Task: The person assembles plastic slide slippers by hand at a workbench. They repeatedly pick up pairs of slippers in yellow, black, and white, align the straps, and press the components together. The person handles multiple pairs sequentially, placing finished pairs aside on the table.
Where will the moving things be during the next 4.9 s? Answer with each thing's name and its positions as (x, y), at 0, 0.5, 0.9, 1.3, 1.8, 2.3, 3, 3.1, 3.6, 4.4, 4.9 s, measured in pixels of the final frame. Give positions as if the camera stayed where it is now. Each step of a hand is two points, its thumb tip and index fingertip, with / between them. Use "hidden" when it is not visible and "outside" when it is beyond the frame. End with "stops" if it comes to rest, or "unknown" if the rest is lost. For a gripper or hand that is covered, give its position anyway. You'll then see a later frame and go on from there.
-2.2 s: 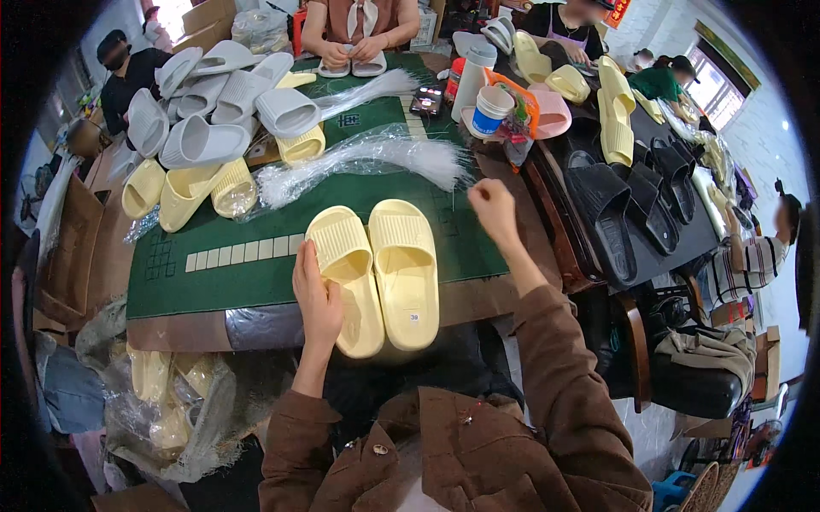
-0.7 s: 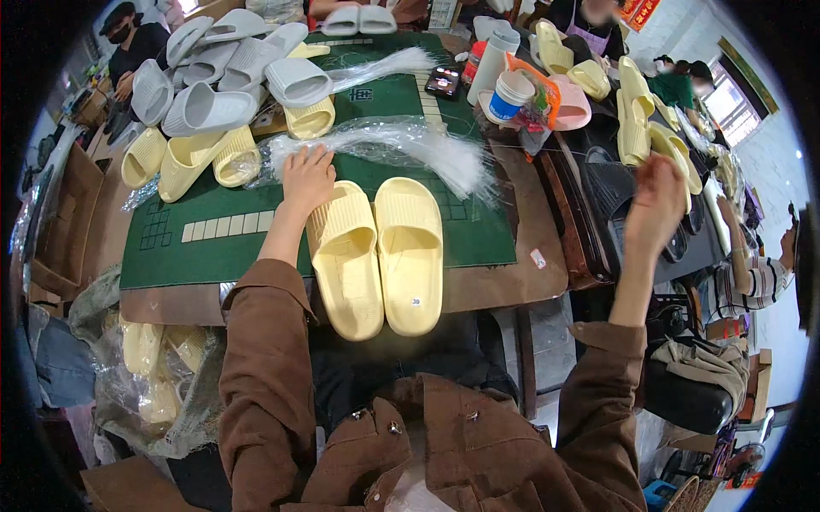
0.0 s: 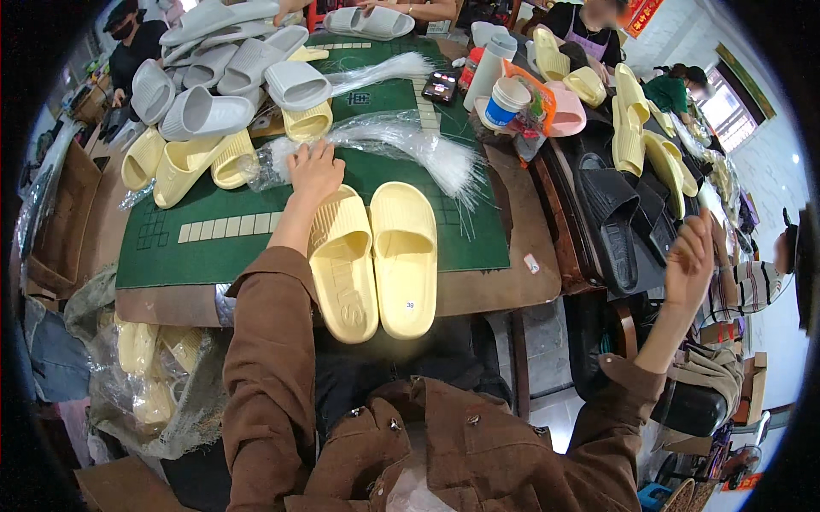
thin clear plastic tie: hidden (443, 188) (443, 206) (362, 180) (374, 182) (373, 184) (370, 180) (373, 175) (372, 178) (375, 180) (369, 183)
left hand: (334, 160)/(329, 145) (376, 248)/(391, 199) (262, 242)/(263, 211) (343, 199)/(352, 187) (363, 191)/(365, 182) (366, 190)/(363, 191) (346, 175)/(347, 177) (356, 176)/(355, 174) (362, 179)/(360, 180) (362, 186)/(364, 188) (355, 187)/(357, 187)
right hand: (707, 227)/(700, 204) (463, 174)/(449, 169) (451, 215)/(444, 203) (397, 195)/(391, 190) (378, 191)/(383, 188) (379, 190)/(381, 190) (388, 181)/(390, 180) (390, 179)/(392, 177) (387, 180)/(388, 179) (391, 181)/(390, 179) (379, 184)/(379, 183)

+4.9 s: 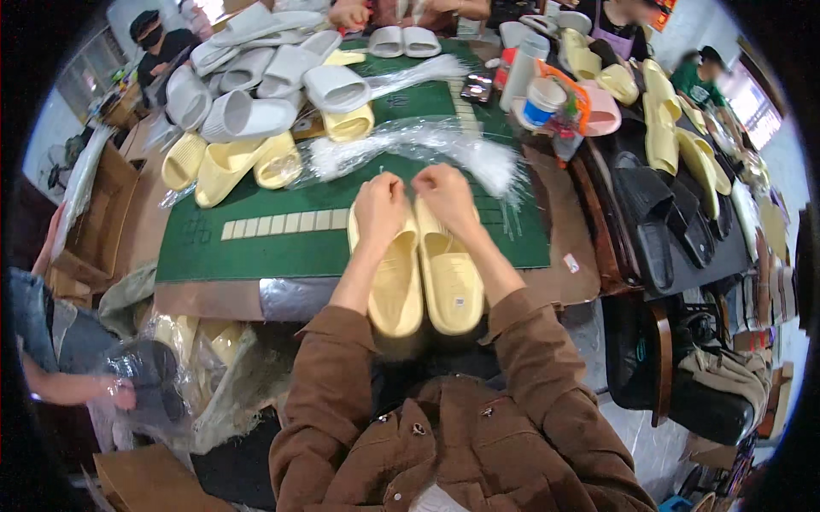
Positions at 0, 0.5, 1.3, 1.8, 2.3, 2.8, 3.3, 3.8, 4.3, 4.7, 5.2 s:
yellow slide slipper: (393, 269) (399, 264) (374, 246) (170, 265) (161, 275) stops
yellow slide slipper with size sticker: (450, 265) (455, 257) (442, 254) (203, 254) (185, 253) (191, 257) stops
black slide slipper with size sticker: (647, 220) (647, 220) (647, 220) (649, 224) (583, 211) (447, 223) (453, 242) (461, 245) stops
black slide slipper: (689, 224) (689, 224) (689, 224) (689, 212) (631, 195) (420, 284) (397, 273) stops
thin clear plastic tie: hidden hidden hidden hidden hidden hidden (417, 257) (469, 247) (442, 261) (434, 269) (423, 309)
left hand: (395, 187)/(397, 187) (404, 187)/(409, 158) (432, 289)/(422, 254) (190, 277)/(191, 252) (205, 256)/(199, 235) (410, 281)/(385, 224) (393, 238)/(399, 199) (472, 284)/(463, 222) (341, 277)/(378, 254) (403, 285)/(396, 266) (388, 293)/(386, 279)
right hand: (419, 183)/(418, 182) (452, 162)/(442, 155) (685, 219)/(695, 202) (664, 217)/(670, 205) (618, 226)/(618, 198) (457, 246)/(435, 225) (429, 248)/(420, 218) (478, 220)/(455, 194) (513, 228)/(495, 219) (482, 252)/(473, 245) (460, 236)/(461, 224)

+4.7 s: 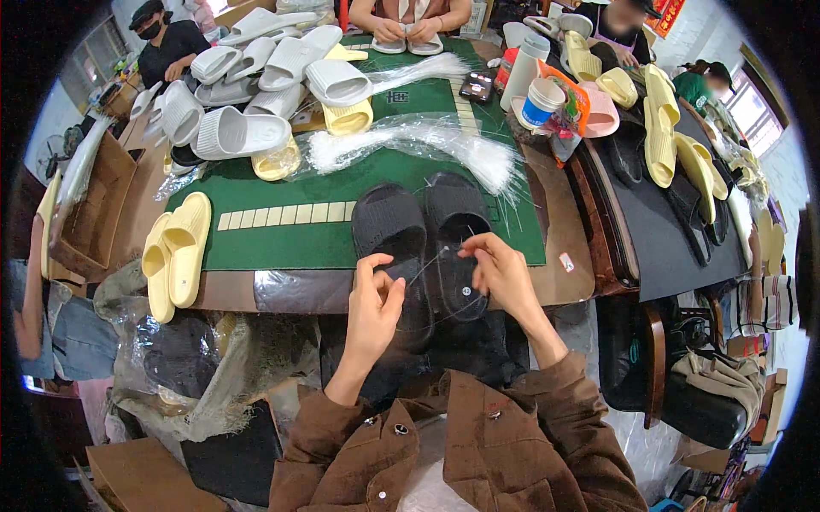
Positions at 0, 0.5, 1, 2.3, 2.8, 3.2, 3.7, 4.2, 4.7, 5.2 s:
thin clear plastic tie: (429, 265) (418, 305) hidden (411, 174) (421, 178) (424, 194) (413, 165) (420, 180) (428, 171) (420, 168)
left hand: (399, 280)/(392, 261) (383, 287)/(382, 274) (447, 242)/(407, 234) (449, 243)/(425, 246) (443, 243)/(421, 246) (441, 250)/(418, 244) (414, 173)/(409, 161) (418, 179)/(416, 177) (420, 177)/(415, 176) (407, 170)/(409, 174)
right hand: (478, 250)/(469, 243) (456, 234)/(458, 222) (445, 236)/(447, 234) (413, 166)/(418, 164) (417, 157)/(415, 143) (423, 185)/(429, 182) (417, 158)/(417, 158) (421, 172)/(424, 172) (431, 148)/(430, 150) (426, 155)/(427, 156)

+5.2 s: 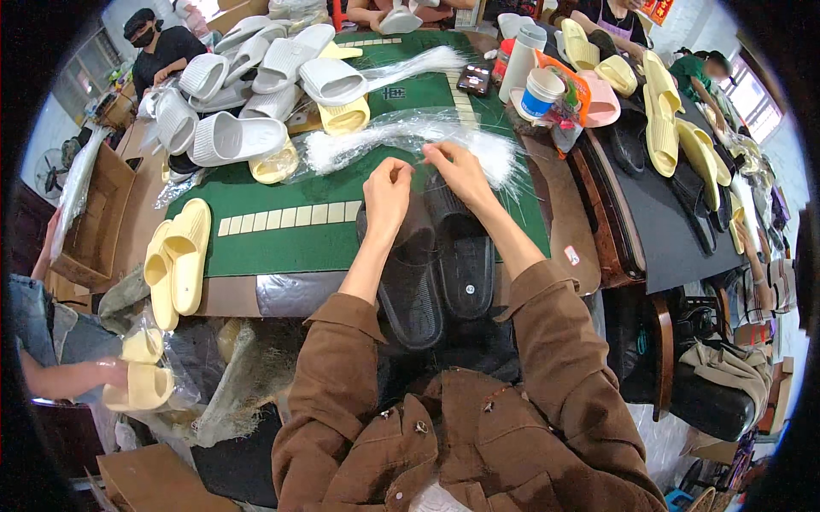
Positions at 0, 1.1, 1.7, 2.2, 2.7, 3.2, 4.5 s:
black slide slipper with size sticker: (461, 250) (461, 250) (469, 229) (357, 224) (267, 228) (189, 236) (184, 249)
black slide slipper: (406, 269) (406, 269) (401, 251) (292, 244) (207, 251) (155, 270) (147, 273)
yellow slide slipper: (661, 134) (661, 134) (661, 134) (653, 133) (653, 184) (533, 284) (376, 263)
yellow slide slipper with size sticker: (661, 86) (661, 86) (661, 86) (654, 83) (656, 126) (557, 189) (470, 245)
left hand: (406, 167)/(408, 170) (443, 174)/(441, 163) (480, 295)/(476, 262) (336, 280)/(343, 249) (269, 268)/(243, 252) (201, 260)/(181, 245) (360, 275)/(351, 252)
right hand: (425, 151)/(426, 152) (553, 127)/(546, 120) (681, 168)/(685, 167) (638, 137)/(666, 116) (656, 151)/(669, 165) (540, 225)/(563, 239) (501, 226)/(491, 196)

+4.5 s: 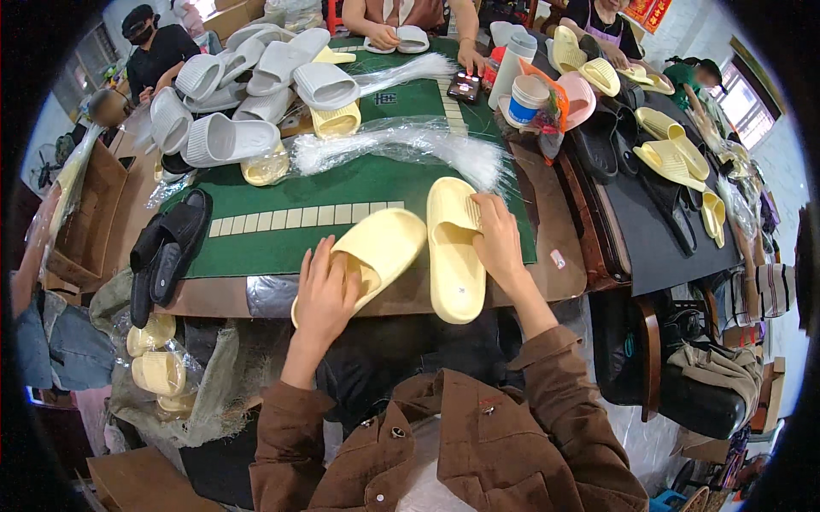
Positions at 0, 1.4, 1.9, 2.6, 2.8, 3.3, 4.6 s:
yellow slide slipper: (364, 265) (389, 262) (389, 262) (389, 262) (389, 262) (389, 262) (392, 250)
thin clear plastic tie: hidden hidden hidden (344, 301) (331, 287) (447, 372) (443, 281)
left hand: (348, 277)/(340, 255) (462, 316)/(468, 280) (513, 363)/(524, 338) (402, 317)/(407, 310) (413, 311)/(415, 306) (430, 377)/(431, 381) (438, 286)/(441, 252)
right hand: (487, 230)/(477, 201) (474, 288)/(443, 261) (532, 320)/(518, 319) (573, 264)/(569, 239) (507, 302)/(506, 264) (463, 365)/(462, 351) (454, 267)/(453, 259)

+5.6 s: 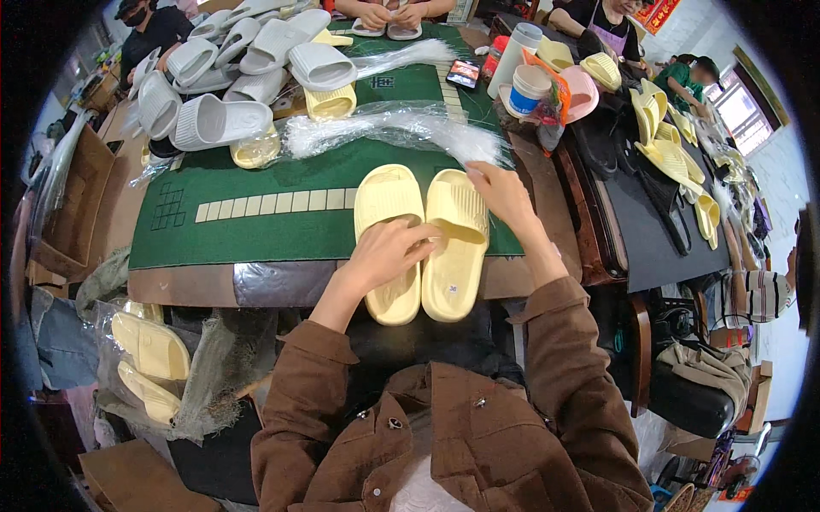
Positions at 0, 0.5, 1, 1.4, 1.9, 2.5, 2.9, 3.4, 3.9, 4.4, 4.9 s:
yellow slide slipper: (389, 239) (390, 252) (394, 264) stops
thin clear plastic tie: hidden hidden hidden hidden hidden hidden hidden (412, 175) (408, 161) (401, 159) (411, 162)
left hand: (431, 247)/(436, 234) (431, 256)/(438, 244) (432, 271)/(440, 260) (428, 271)/(440, 259) (429, 272)/(442, 261) (429, 268)/(442, 259) (429, 270)/(441, 251) (399, 172)/(395, 161) (402, 168)/(404, 169) (394, 167)/(396, 169) (401, 168)/(402, 168)
right hand: (474, 175)/(472, 162) (457, 163)/(454, 131) (447, 200)/(421, 171) (400, 200)/(385, 197) (375, 211)/(355, 213) (375, 211)/(368, 207) (397, 195)/(395, 191) (404, 172)/(404, 167) (432, 163)/(420, 144) (421, 159)/(414, 156) (421, 158)/(417, 155)

